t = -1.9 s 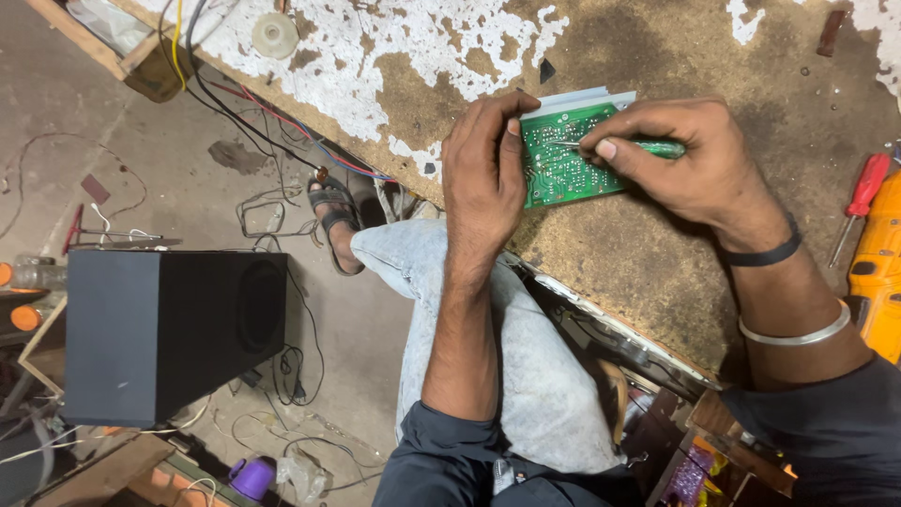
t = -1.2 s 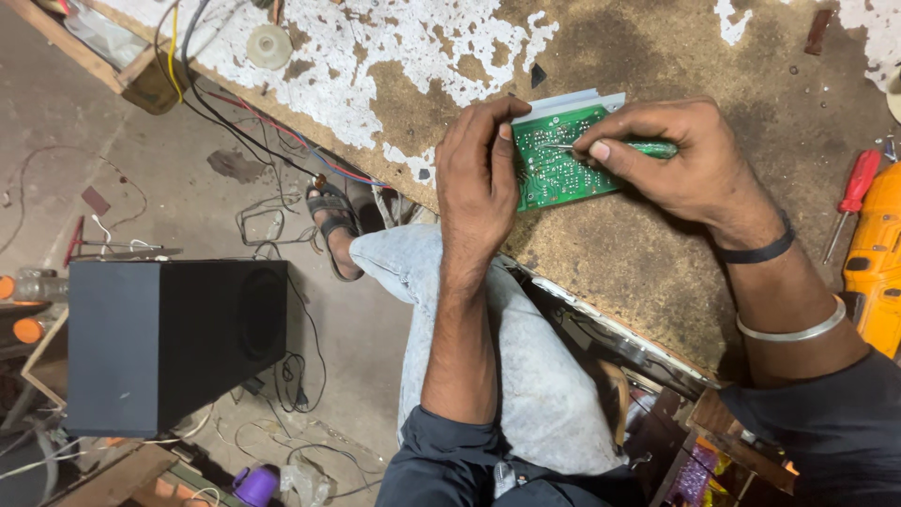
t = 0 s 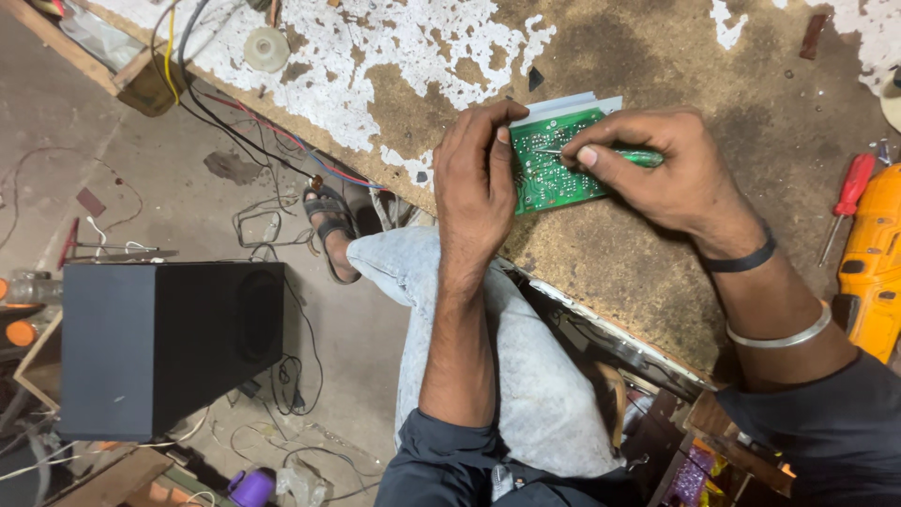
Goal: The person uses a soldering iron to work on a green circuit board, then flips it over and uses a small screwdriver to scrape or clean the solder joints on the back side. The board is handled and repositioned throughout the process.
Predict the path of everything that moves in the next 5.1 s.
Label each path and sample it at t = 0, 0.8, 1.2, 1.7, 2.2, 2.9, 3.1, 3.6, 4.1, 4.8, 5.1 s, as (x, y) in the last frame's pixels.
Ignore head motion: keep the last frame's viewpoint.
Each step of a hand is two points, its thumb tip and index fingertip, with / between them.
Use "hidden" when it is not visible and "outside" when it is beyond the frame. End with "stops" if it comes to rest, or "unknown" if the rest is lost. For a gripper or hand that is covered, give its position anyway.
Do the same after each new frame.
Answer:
left hand: (503, 123)/(517, 111) (503, 124)/(517, 113) (498, 125)/(514, 110) (500, 121)/(515, 109) (504, 122)/(515, 111) (503, 124)/(518, 111) (504, 121)/(518, 110) (509, 121)/(521, 109) (504, 128)/(520, 112) (517, 136)/(521, 107) (516, 135)/(521, 108)

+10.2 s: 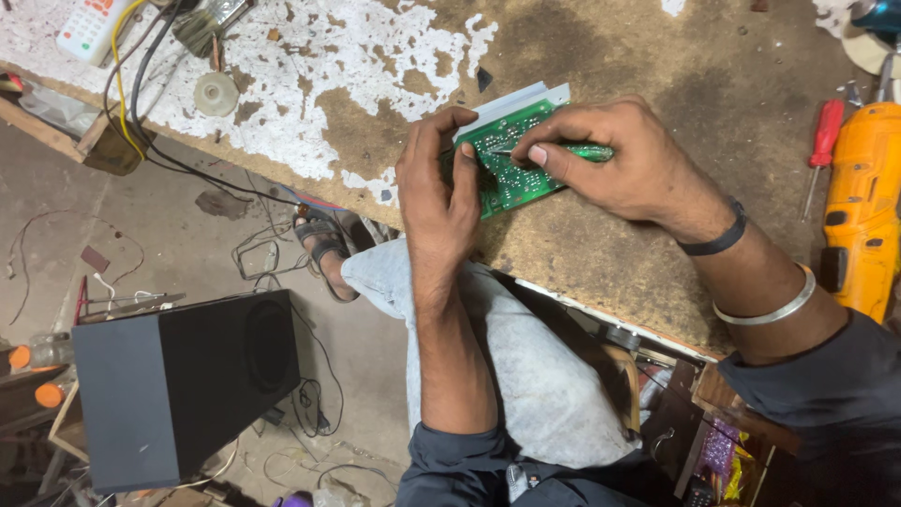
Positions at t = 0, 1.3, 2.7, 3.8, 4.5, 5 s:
small green-handled screwdriver: (556, 152) (576, 131) (567, 158) (549, 177) (571, 160) (575, 141)
left hand: (464, 140)/(466, 116) (496, 155)/(484, 128) (461, 137)/(452, 116) (458, 136)/(451, 116) (450, 135)/(455, 115) (444, 135)/(452, 121)
right hand: (534, 155)/(522, 148) (563, 137)/(550, 123) (524, 170)/(514, 148) (522, 195)/(515, 170) (548, 159)/(539, 141) (551, 125)/(535, 132)

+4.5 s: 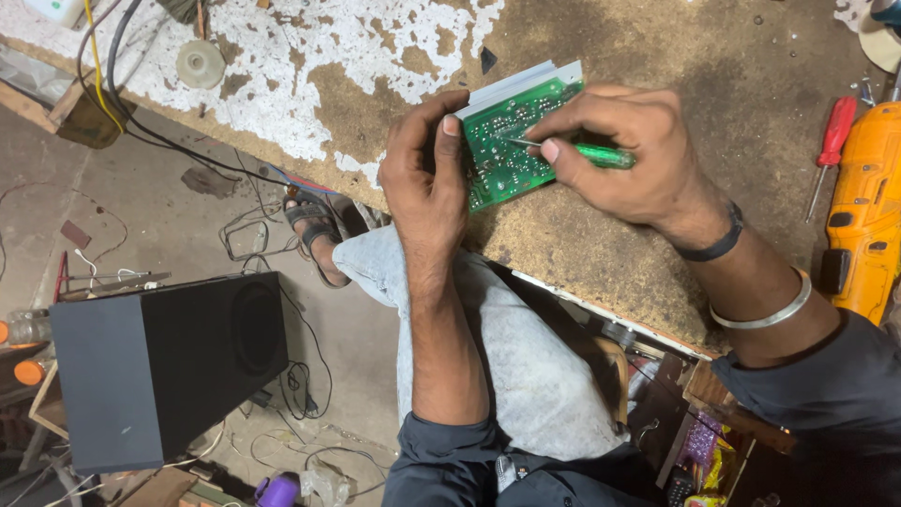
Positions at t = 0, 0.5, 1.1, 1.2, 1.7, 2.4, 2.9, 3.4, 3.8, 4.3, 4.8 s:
small green-handled screwdriver: (577, 151) (582, 131) (580, 126) (580, 129) (548, 150) (555, 154) (561, 152) (558, 148) (556, 149) stops
right hand: (553, 148)/(544, 130) (558, 113)/(540, 120) (559, 108)/(541, 115) (558, 109)/(541, 114) (525, 154)/(515, 132) (524, 154)/(514, 140) (523, 150)/(515, 137) (525, 148)/(515, 134) (525, 151)/(515, 137) stops

